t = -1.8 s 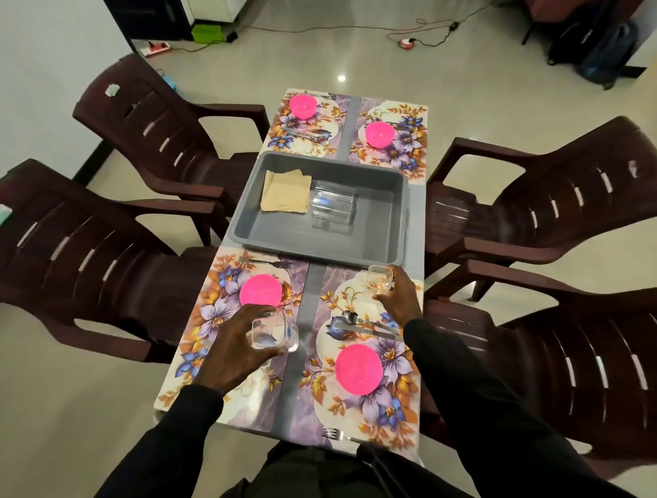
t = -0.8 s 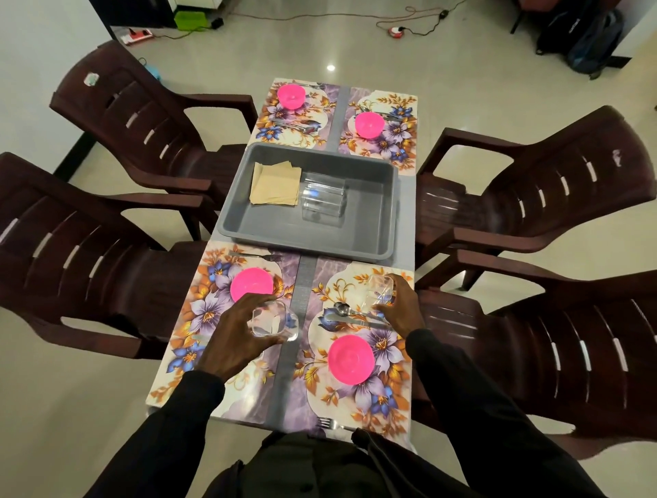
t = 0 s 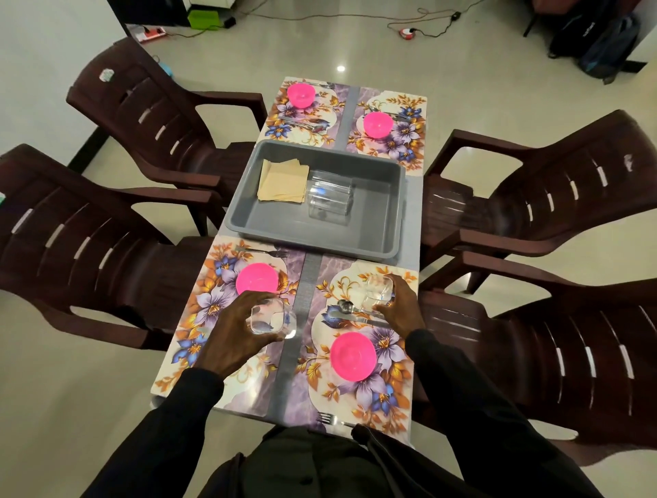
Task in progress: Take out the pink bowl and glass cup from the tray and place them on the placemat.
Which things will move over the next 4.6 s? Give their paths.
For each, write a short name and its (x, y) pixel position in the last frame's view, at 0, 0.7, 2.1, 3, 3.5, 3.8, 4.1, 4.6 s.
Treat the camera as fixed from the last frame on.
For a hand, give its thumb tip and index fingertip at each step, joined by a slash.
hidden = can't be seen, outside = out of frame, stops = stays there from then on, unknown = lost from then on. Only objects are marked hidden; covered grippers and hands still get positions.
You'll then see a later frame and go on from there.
clear glass cup: (273, 319) (276, 319) (264, 325) (190, 348) (198, 350) (203, 346) stops
clear glass cup: (378, 292) (391, 295) (399, 294) (386, 295) stops
left hand: (285, 337)/(274, 299) (290, 337)/(278, 298) (280, 345)/(267, 307) (181, 373)/(178, 340) (186, 376)/(185, 339) (190, 373)/(189, 336) (195, 369)/(192, 331) (194, 372)/(194, 329)
right hand: (373, 310)/(386, 279) (381, 309)/(395, 284) (387, 305)/(404, 279) (286, 331)/(283, 319) (273, 348)/(271, 338) (272, 346)/(271, 335) (276, 342)/(275, 331) (278, 335)/(278, 323)

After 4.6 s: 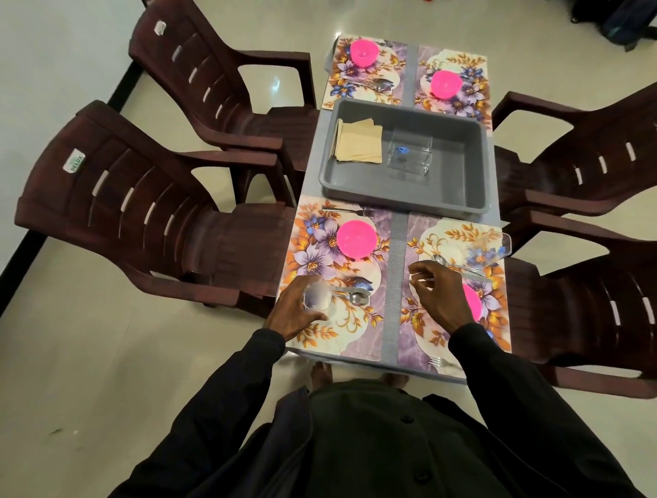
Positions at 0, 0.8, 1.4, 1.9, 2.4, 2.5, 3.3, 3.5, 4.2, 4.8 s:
clear glass cup: (409, 164) (409, 164) (405, 164) (396, 146) (381, 138) (378, 140) (325, 133) (239, 195) outside outside
clear glass cup with blue sticker: (412, 147) (412, 147) (412, 147) (412, 147) (406, 140) (402, 142) (406, 120) (344, 161) outside outside
left hand: (328, 318)/(318, 280) (374, 181)/(375, 176) (382, 156)/(383, 151) (410, 149)/(390, 130) (399, 135)/(380, 122) (396, 137)/(376, 123) (344, 142)/(317, 112) (254, 212)/(219, 171) outside outside
right hand: (414, 280)/(412, 269) (463, 177)/(462, 171) (413, 165)/(415, 145) (406, 152)/(404, 136) (415, 146)/(410, 123) (409, 153)/(408, 128) (398, 129)/(412, 100) (335, 183)/(348, 143) outside outside

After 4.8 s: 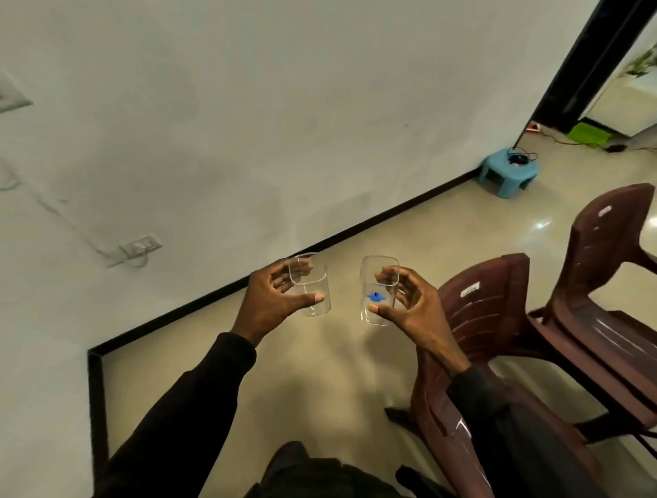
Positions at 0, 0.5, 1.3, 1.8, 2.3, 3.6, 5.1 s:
clear glass cup: (311, 283) (376, 165) (503, 87) (572, 71) (656, 51) outside outside
clear glass cup with blue sticker: (379, 291) (427, 188) (539, 109) (609, 94) outside outside outside
left hand: (322, 296)/(307, 263) (379, 168)/(377, 147) (505, 88)/(509, 73) (571, 74)/(579, 62) (651, 57)/outside outside outside
right hand: (372, 307)/(386, 272) (416, 189)/(435, 172) (528, 104)/(550, 95) (597, 86)/(622, 83) outside outside outside

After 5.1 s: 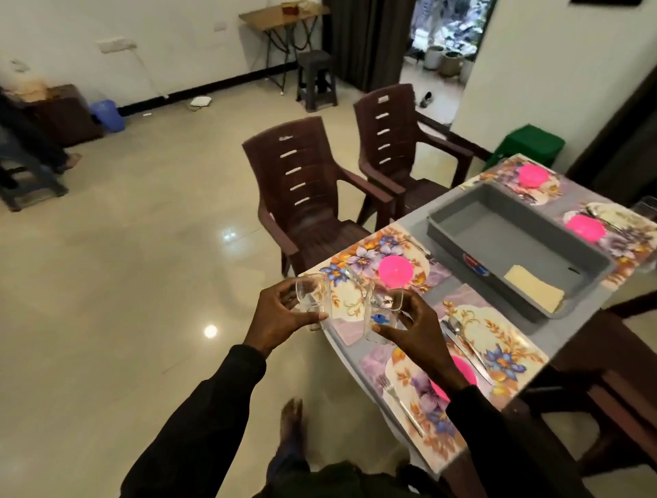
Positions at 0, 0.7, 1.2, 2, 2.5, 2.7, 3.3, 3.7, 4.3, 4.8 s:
clear glass cup: (313, 301) (371, 254) (420, 256) (446, 260) (441, 262) (438, 262) (430, 261) (424, 260) (361, 251) (348, 267)
clear glass cup with blue sticker: (382, 312) (438, 303) (493, 321) (494, 331) (493, 335) (493, 337) (498, 347) (504, 346) (513, 358) (513, 358)
left hand: (325, 314)/(313, 285) (373, 267)/(378, 244) (421, 269)/(426, 246) (443, 276)/(454, 249) (439, 274)/(447, 253) (437, 275)/(443, 253) (429, 275)/(434, 253) (423, 274)/(428, 251) (357, 265)/(368, 244) (338, 281)/(351, 264)
right hand: (373, 328)/(387, 298) (417, 297)/(442, 284) (479, 317)/(503, 308) (485, 326)/(508, 319) (484, 330)/(507, 324) (483, 333)/(509, 327) (488, 344)/(510, 335) (490, 345)/(521, 333) (460, 300)/(475, 291) (397, 305)/(408, 297)

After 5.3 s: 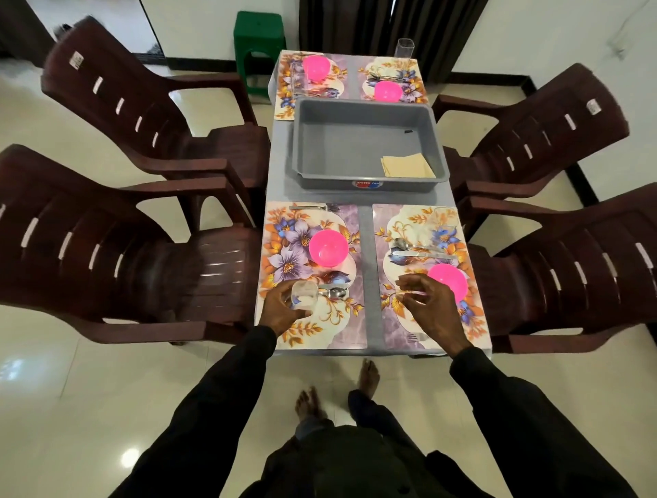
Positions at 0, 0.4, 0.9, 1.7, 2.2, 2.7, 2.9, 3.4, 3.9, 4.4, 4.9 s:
left hand: (310, 320)/(302, 290) (311, 316)/(300, 288) (311, 317)/(294, 284) (294, 326)/(278, 299) (130, 365)/(110, 345) outside outside outside outside outside outside
right hand: (399, 296)/(400, 283) (395, 294)/(398, 281) (392, 292)/(389, 277) (364, 300)/(361, 288) (188, 325)/(184, 308) outside outside outside outside outside outside

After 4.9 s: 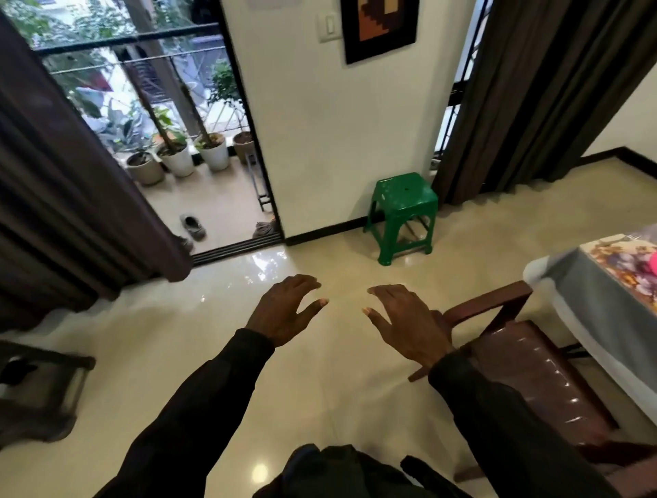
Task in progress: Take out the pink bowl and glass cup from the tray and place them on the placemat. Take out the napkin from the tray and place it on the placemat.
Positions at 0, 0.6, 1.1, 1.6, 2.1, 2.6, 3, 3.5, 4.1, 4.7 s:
left hand: (324, 301)/(319, 287) (393, 168)/(392, 167) (482, 140)/(482, 144) (532, 118)/(530, 123) (595, 110)/(597, 114) outside outside outside outside outside
right hand: (368, 310)/(372, 291) (419, 185)/(427, 184) (501, 158)/(511, 160) (558, 131)/(564, 134) (621, 117)/(624, 130) outside outside outside outside outside

